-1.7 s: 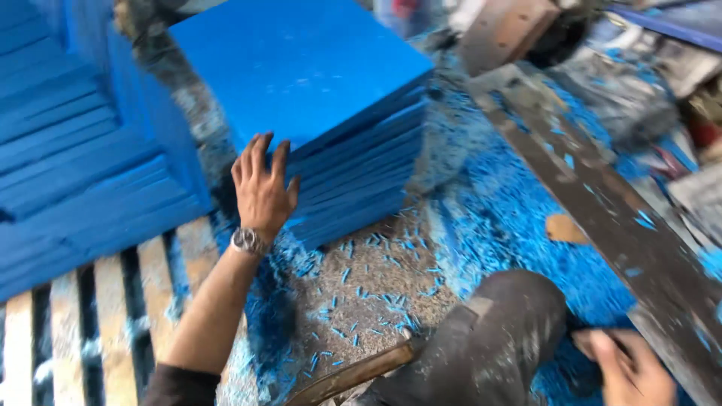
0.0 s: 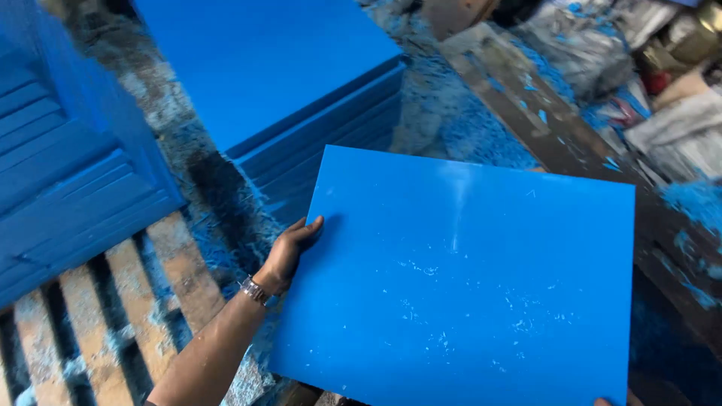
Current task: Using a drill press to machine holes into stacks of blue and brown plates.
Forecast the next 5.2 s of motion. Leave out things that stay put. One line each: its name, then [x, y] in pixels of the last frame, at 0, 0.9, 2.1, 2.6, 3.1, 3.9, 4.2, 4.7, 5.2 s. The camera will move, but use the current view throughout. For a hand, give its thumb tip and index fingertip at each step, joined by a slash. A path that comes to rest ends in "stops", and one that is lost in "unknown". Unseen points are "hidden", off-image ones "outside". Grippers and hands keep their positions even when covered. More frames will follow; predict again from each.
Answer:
blue plastic plate: [463, 282] [509, 319] [615, 375] [615, 375] [615, 375] hidden hidden hidden hidden
brown template plate with four holes: hidden outside hidden hidden outside [550, 372] [555, 364] [546, 358] [550, 366]
left hand: [310, 216]/[315, 216] [485, 214]/[458, 207] [509, 209]/[491, 181] outside [529, 284]/[518, 276] [462, 247]/[458, 242] [465, 245]/[459, 238] [458, 242]/[456, 233] [438, 176]/[436, 174]
right hand: [610, 400]/[607, 381] outside unknown

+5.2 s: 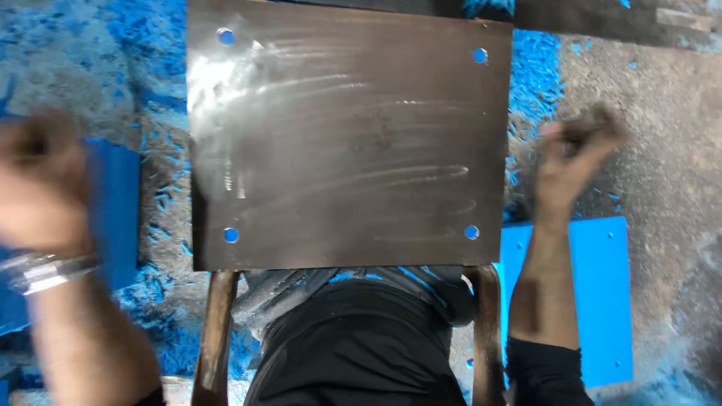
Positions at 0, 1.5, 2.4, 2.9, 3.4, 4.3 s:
brown template plate with four holes: [352, 138] [286, 73] [292, 76] stops
left hand: [62, 122]/[60, 122] [133, 95]/[141, 134] [149, 35]/[90, 24] outside outside outside
right hand: [562, 126]/[588, 107] [442, 22]/[442, 55] [461, 3]/[477, 23] unknown

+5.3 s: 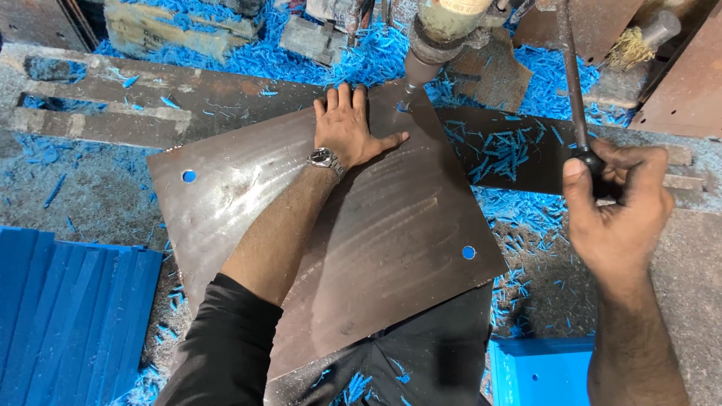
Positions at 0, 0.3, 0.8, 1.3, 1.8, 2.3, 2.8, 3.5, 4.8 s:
drill press feed lever: [573, 85] [574, 86] [571, 83] [566, 82] [559, 79] [552, 81] [546, 73] [539, 73] [527, 76]
right hand: [573, 161]/[608, 162] [574, 162]/[608, 162] [567, 160]/[597, 161] [560, 161]/[588, 159] [558, 153]/[578, 158] [546, 156]/[564, 159] [533, 156]/[554, 155] [519, 154]/[537, 156] [494, 142]/[516, 138]

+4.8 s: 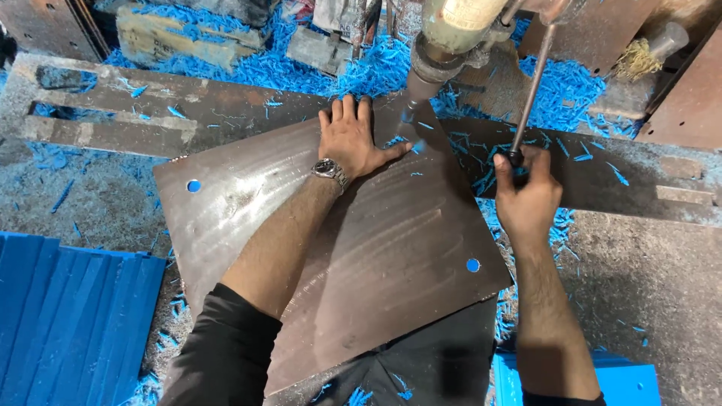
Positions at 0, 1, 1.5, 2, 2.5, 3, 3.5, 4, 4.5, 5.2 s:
drill press feed lever: [532, 92] [522, 88] [520, 82] [517, 80] [517, 71] [515, 72] [511, 61] [509, 58] [508, 53] [519, 54]
right hand: [499, 156]/[522, 152] [486, 142]/[506, 137] [485, 133]/[506, 127] [481, 124]/[500, 119] [480, 112]/[500, 109] [480, 104]/[501, 100] [477, 90]/[500, 84] [482, 78]/[511, 64] [490, 74]/[526, 47] [506, 46]/[499, 54]

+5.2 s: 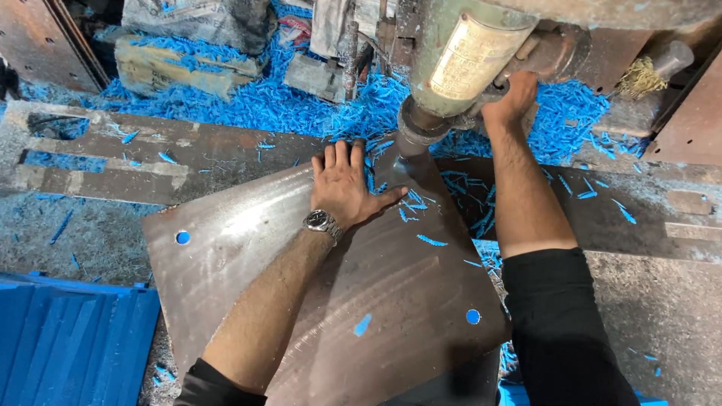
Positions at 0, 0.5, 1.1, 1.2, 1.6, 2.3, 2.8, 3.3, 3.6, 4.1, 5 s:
brown template plate with four holes: [327, 286] [329, 293] [329, 289] [329, 288] [328, 284] [323, 353] [303, 363] [329, 363] [288, 350] [260, 357] [330, 366]
drill press feed lever: [519, 77] [515, 85] [504, 97] [517, 124] [525, 131] [541, 154] stops
left hand: [406, 193]/[357, 144] [405, 191]/[353, 142] [397, 192]/[354, 143] [396, 187]/[352, 139] [401, 193]/[352, 144] [455, 289]/[415, 219] outside outside outside [103, 389]/[93, 396] [184, 346]/[190, 337]
right hand: [504, 71]/[497, 80] [567, 90]/[550, 65] [463, 133]/[491, 126] [474, 183]/[500, 173] outside/[718, 22] [630, 329]/[597, 334] outside/[573, 402] outside outside [420, 392]/[432, 378] [464, 381]/[466, 380]

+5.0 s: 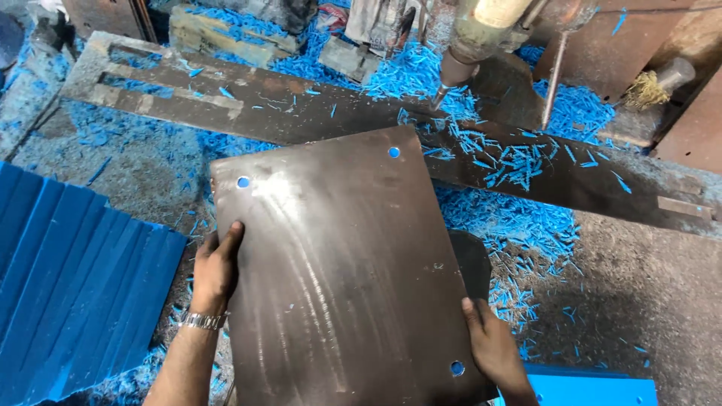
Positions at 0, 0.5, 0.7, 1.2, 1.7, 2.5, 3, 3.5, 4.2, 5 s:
brown template plate with four holes: [350, 276] [375, 243] [374, 233] [376, 229] [369, 223] [375, 235] stops
drill press feed lever: [554, 79] [554, 79] [554, 79] [554, 79] [554, 79] [554, 79] [554, 79] [542, 65] [597, 80] [580, 85]
left hand: [236, 228]/[238, 231] [274, 183]/[263, 192] [281, 167]/[265, 176] [286, 173]/[269, 180] [273, 174]/[270, 175] [357, 149]/[327, 118] [423, 143]/[393, 101] [425, 138]/[390, 98] stops
right hand: [467, 304]/[468, 311] [489, 259]/[488, 267] [489, 251]/[488, 262] [505, 276]/[510, 287] [514, 326]/[502, 330] [538, 298]/[542, 295] unknown

